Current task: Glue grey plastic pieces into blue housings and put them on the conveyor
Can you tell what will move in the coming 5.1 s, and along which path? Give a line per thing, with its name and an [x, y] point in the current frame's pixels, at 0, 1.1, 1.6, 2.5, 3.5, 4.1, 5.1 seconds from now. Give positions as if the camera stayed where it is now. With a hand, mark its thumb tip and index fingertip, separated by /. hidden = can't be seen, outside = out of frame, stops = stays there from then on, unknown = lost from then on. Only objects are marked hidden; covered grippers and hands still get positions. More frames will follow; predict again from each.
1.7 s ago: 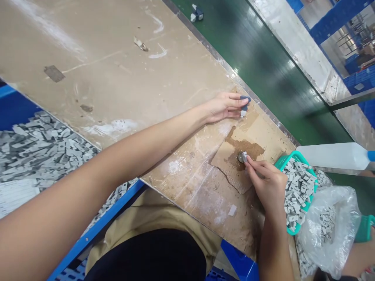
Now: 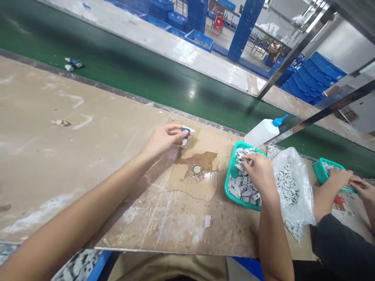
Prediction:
blue housing with white tip: [186, 133] outside stops
blue housing with white tip: hidden [242, 123] [242, 123] [242, 123] [180, 120] [179, 137] [200, 165]
small grey plastic piece: hidden [220, 159] [199, 169] [197, 166] [200, 165] [205, 162] [199, 164]
left hand: [189, 132]/[188, 130] [169, 118]/[172, 115] [169, 132]/[175, 124] [186, 125]/[189, 120] [181, 117]/[180, 117] [182, 140]/[177, 132] [198, 174]/[198, 164]
right hand: [241, 161]/[238, 157] [222, 163]/[217, 155] [202, 172]/[198, 173] [200, 171]/[195, 171] [203, 170]/[196, 171] [209, 165]/[203, 160] [208, 171]/[200, 164]

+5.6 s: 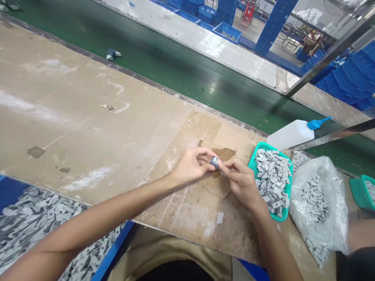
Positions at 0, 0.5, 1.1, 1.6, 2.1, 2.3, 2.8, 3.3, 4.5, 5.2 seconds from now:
blue housing with white tip: [214, 162] [223, 162] [204, 145] [208, 115] [212, 97] [214, 95] [139, 72] stops
small grey plastic piece: hidden hidden hidden hidden [260, 154] [262, 154] [250, 162] [220, 163] [213, 164] [215, 162]
left hand: [216, 169]/[217, 161] [218, 167]/[222, 155] [195, 146]/[200, 135] [201, 118]/[205, 115] [212, 99]/[212, 94] [209, 99]/[211, 89] [192, 121]/[200, 114] [185, 118]/[193, 112] stops
right hand: [228, 170]/[214, 162] [226, 170]/[211, 156] [276, 153]/[276, 140] [262, 163]/[257, 157] [258, 157]/[259, 153] [260, 156]/[261, 150] [252, 162]/[247, 160] [222, 168]/[219, 159] [221, 170]/[214, 164] [222, 169]/[214, 162]

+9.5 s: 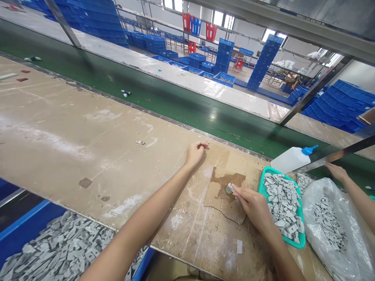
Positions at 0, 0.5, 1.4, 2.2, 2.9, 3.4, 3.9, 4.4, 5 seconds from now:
blue housing with white tip: hidden hidden hidden hidden [335, 172] [335, 172] [335, 172] [335, 172] [267, 146]
left hand: [201, 148]/[208, 146] [200, 149]/[208, 147] [202, 149]/[208, 147] [205, 142]/[202, 138] [201, 139]/[200, 137] [204, 139]/[201, 137] [203, 139]/[201, 138] [204, 139]/[202, 138] [265, 148]/[264, 145]

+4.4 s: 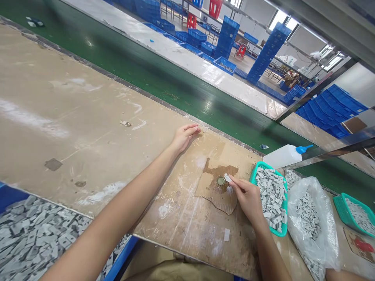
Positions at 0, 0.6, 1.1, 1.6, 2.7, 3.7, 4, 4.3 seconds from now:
blue housing with white tip: [264, 147] [263, 142] [257, 135] [225, 157] [231, 180] [234, 180] [239, 178] [226, 169]
left hand: [200, 128]/[198, 127] [261, 144]/[260, 141] [251, 138]/[249, 133] [219, 157]/[215, 150] [229, 189]/[229, 181] [233, 187]/[227, 179] [230, 173]/[227, 167] [212, 163]/[214, 159]
right hand: [232, 182]/[227, 176] [231, 185]/[222, 176] [230, 184]/[223, 174] [235, 182]/[229, 175] [239, 187]/[234, 180] [236, 186]/[225, 178] [250, 180]/[248, 167] [282, 175]/[277, 168]

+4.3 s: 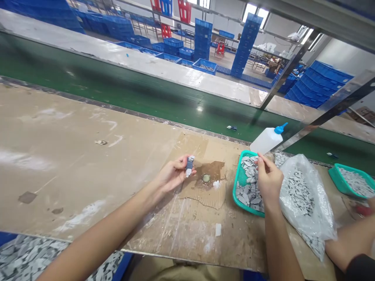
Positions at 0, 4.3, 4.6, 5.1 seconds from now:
blue housing with white tip: [190, 165] [129, 101] stops
small grey plastic piece: hidden [245, 161] [238, 164] [208, 173]
right hand: [260, 159]/[258, 153] [245, 163]/[244, 158] [237, 168]/[237, 164] [210, 177]/[208, 174]

